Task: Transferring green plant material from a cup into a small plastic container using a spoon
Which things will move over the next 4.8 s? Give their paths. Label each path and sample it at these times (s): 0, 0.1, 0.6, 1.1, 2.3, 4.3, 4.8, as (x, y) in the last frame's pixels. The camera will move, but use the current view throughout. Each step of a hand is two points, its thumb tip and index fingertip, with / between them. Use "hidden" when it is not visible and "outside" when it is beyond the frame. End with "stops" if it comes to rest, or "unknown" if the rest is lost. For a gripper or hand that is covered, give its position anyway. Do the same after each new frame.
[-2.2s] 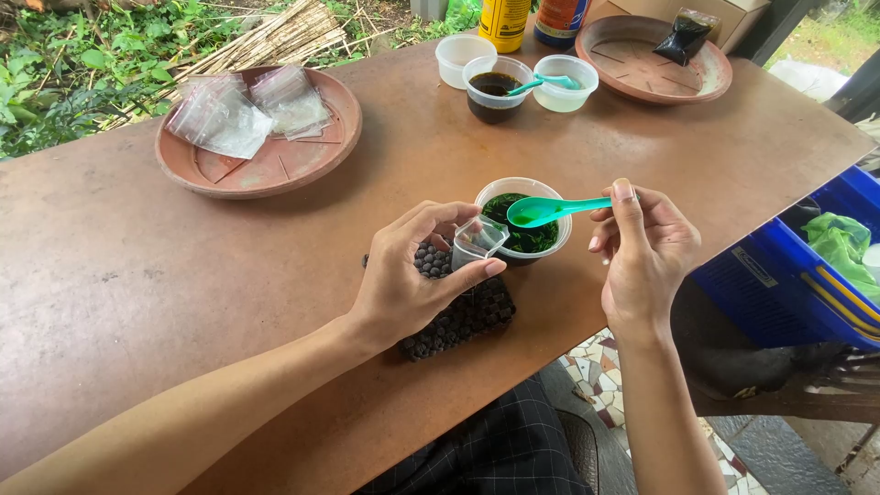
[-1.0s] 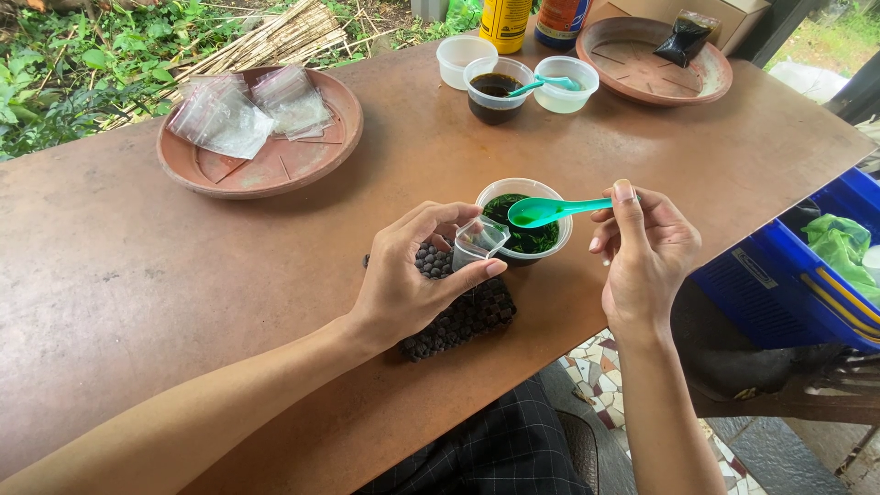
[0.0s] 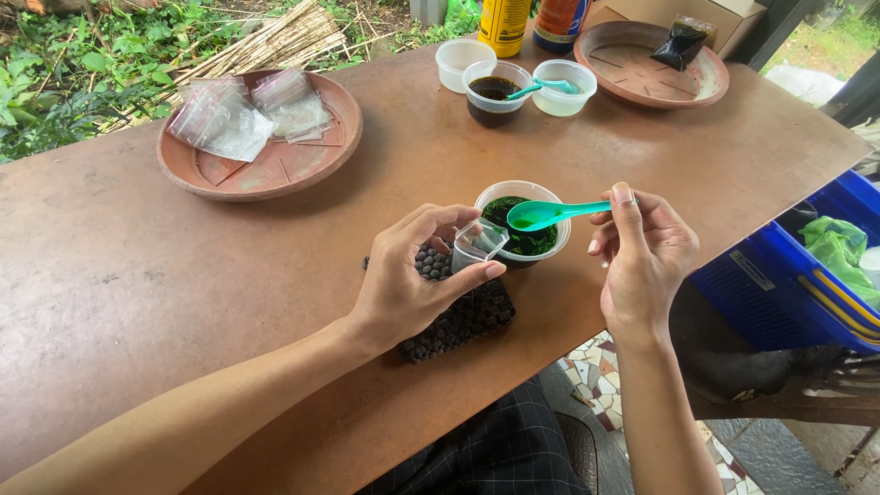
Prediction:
green plastic spoon: (553, 212) (552, 212) (553, 213) (550, 213) (532, 216) stops
small clear plastic bag: (477, 247) (477, 248) (477, 248) (477, 248) (476, 249) (469, 244) (476, 266)
left hand: (499, 266)/(475, 213) (499, 266)/(475, 213) (498, 267)/(476, 213) (498, 266)/(477, 211) (498, 266)/(476, 214) (491, 268)/(467, 219) (499, 291)/(481, 238)
right hand: (621, 189)/(607, 196) (621, 188)/(608, 195) (619, 188)/(607, 196) (613, 189)/(602, 195) (600, 188)/(600, 181) unknown

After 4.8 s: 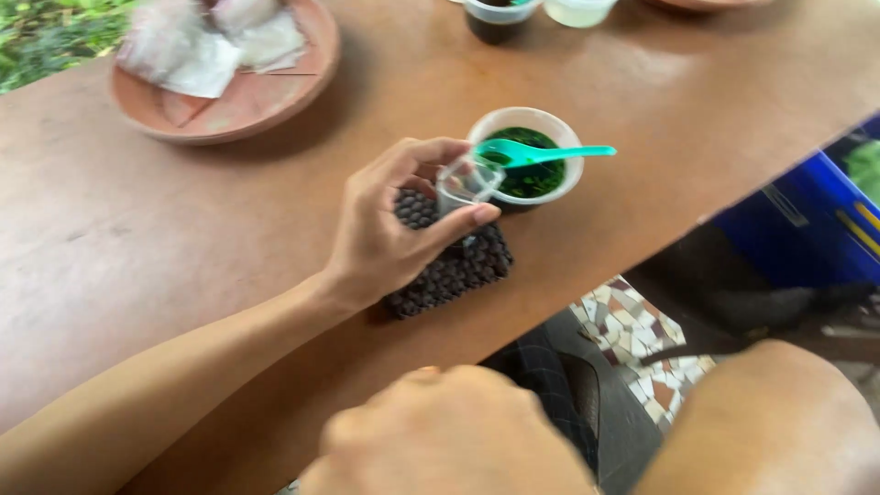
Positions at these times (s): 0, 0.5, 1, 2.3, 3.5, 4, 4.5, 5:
green plastic spoon: (535, 154) (535, 154) (529, 135) (563, 136) (585, 115) (567, 124) stops
left hand: (495, 217)/(471, 153) (494, 197)/(463, 150) (489, 197)/(464, 134) (495, 199)/(469, 134) stops
right hand: outside (459, 69)/(480, 34) (582, 95)/(586, 86) (582, 118)/(577, 125) (646, 98)/(634, 104) (625, 91)/(605, 110) stops

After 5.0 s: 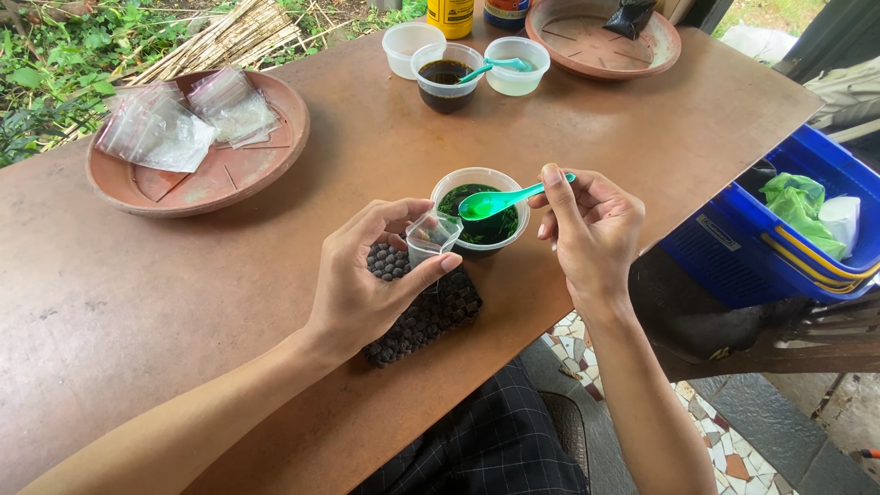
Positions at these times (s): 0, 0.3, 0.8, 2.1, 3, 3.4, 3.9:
green plastic spoon: (507, 198) (506, 199) (507, 198) (502, 190) (479, 198) (512, 179) (505, 195)
left hand: (455, 262)/(430, 209) (454, 261)/(431, 208) (455, 261)/(430, 208) (456, 260)/(423, 197) (453, 260)/(408, 184) stops
right hand: (550, 170)/(537, 182) (549, 168)/(539, 182) (549, 168)/(537, 181) (560, 138)/(542, 159) (531, 165)/(522, 170) (568, 151)/(554, 164) (546, 162)/(537, 177)

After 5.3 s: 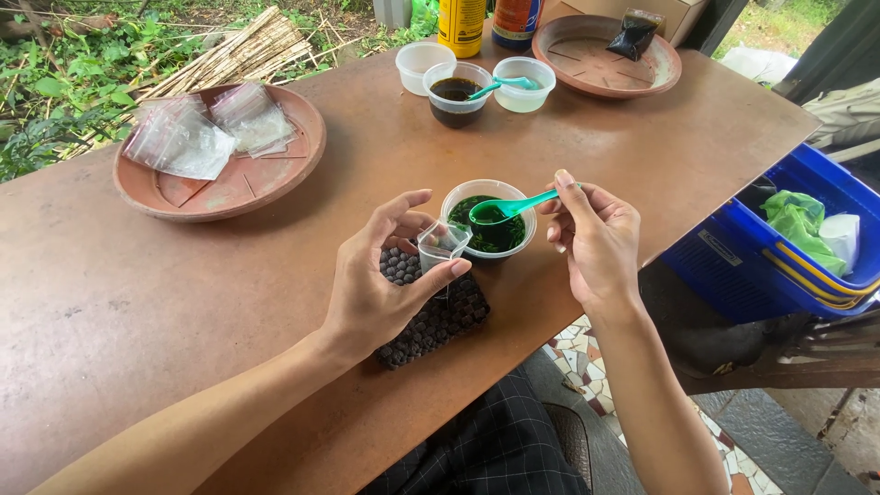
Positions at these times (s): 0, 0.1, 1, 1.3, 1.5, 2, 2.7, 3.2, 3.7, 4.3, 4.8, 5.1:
green plastic spoon: (517, 206) (518, 205) (520, 203) (513, 207) (514, 206) (515, 206) (520, 205) (526, 199) (498, 203) (486, 211) (492, 212) (519, 187)
right hand: (560, 173)/(549, 188) (561, 172)/(549, 188) (563, 179)/(554, 189) (555, 178)/(548, 189) (553, 178)/(546, 188) (553, 178)/(546, 189) (564, 172)/(554, 187) (576, 164)/(563, 179) (548, 155)/(534, 174) (530, 172)/(525, 185) (549, 182)/(539, 185) (585, 159)/(567, 171)

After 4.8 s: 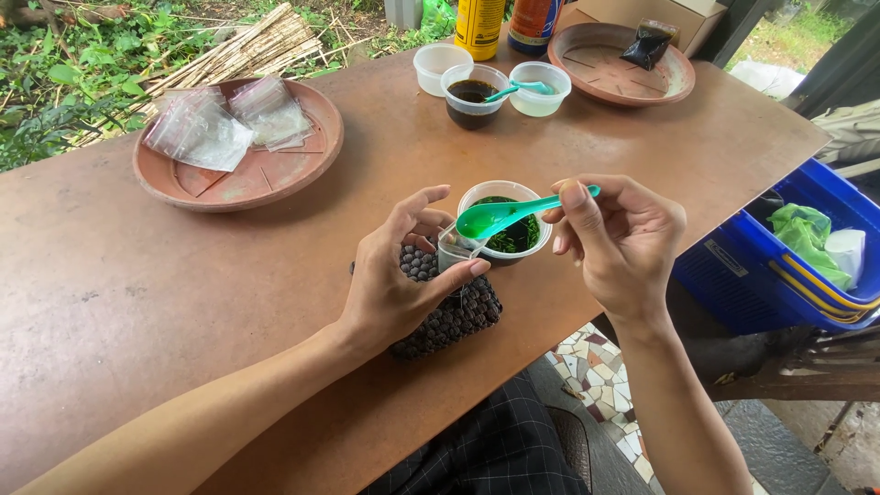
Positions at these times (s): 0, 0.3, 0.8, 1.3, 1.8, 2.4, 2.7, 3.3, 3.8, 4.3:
green plastic spoon: (512, 212) (537, 189) (535, 202) (533, 206) (533, 206) (533, 207) (531, 209) (539, 205) (523, 204) (500, 218)
right hand: (570, 184)/(559, 188) (605, 163)/(585, 175) (581, 180)/(571, 189) (577, 182)/(567, 192) (576, 182)/(566, 195) (573, 183)/(565, 196) (571, 184)/(562, 196) (590, 176)/(575, 190) (582, 162)/(565, 178) (537, 209)/(538, 205)

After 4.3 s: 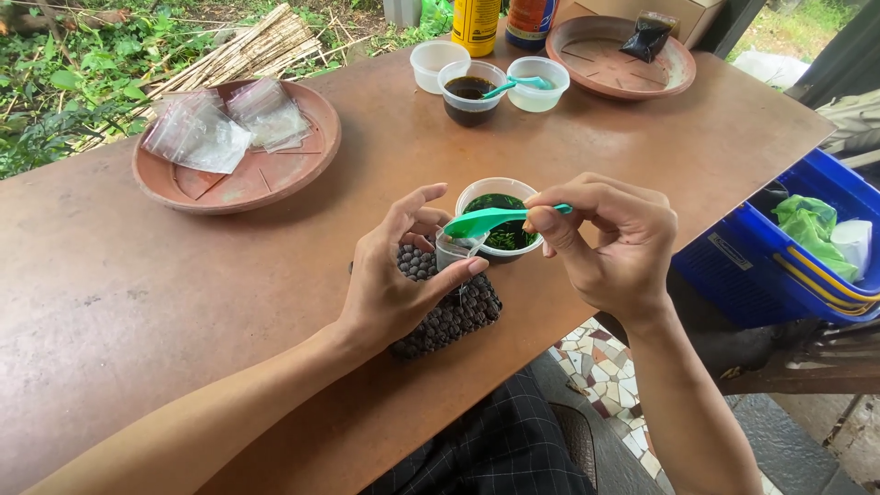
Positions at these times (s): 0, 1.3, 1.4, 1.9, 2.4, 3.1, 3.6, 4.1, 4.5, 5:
green plastic spoon: (496, 216) (527, 208) (528, 208) (528, 207) (527, 207) (534, 206) (540, 193) (506, 205) (511, 206) (536, 199)
right hand: (533, 207)/(534, 203) (569, 180)/(561, 190) (570, 180)/(561, 190) (569, 180)/(561, 189) (568, 179)/(559, 189) (577, 173)/(566, 187) (592, 153)/(577, 172) (547, 171)/(542, 184) (563, 184)/(555, 188) (585, 176)/(576, 185)

